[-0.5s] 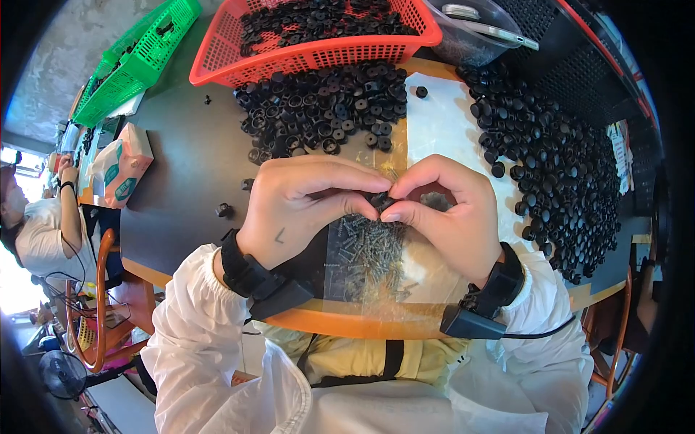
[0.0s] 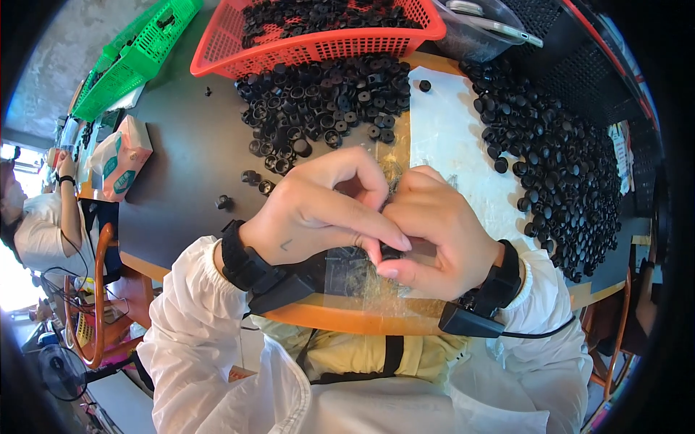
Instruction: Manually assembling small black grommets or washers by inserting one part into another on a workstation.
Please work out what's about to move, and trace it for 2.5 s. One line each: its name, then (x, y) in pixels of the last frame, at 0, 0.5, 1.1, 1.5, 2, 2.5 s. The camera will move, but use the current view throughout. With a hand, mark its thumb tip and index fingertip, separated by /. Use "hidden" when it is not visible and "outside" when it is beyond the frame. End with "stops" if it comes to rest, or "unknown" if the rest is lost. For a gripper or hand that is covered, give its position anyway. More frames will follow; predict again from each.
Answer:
black plastic grommet assembly: (390, 251) (401, 250) (489, 115) hidden hidden hidden
small black plastic grommet: (224, 203) (224, 203) (224, 203) (241, 188) hidden hidden
left hand: (376, 245)/(406, 234) (397, 277)/(428, 203) (280, 215)/(203, 122) (279, 208)/(215, 119) (321, 168)/(270, 68) (343, 98)/(381, 79)
right hand: (381, 271)/(386, 245) (391, 265)/(394, 251) (491, 124)/(494, 104) (511, 115)/(515, 63) (447, 155)/(432, 120) (411, 170)/(399, 129)

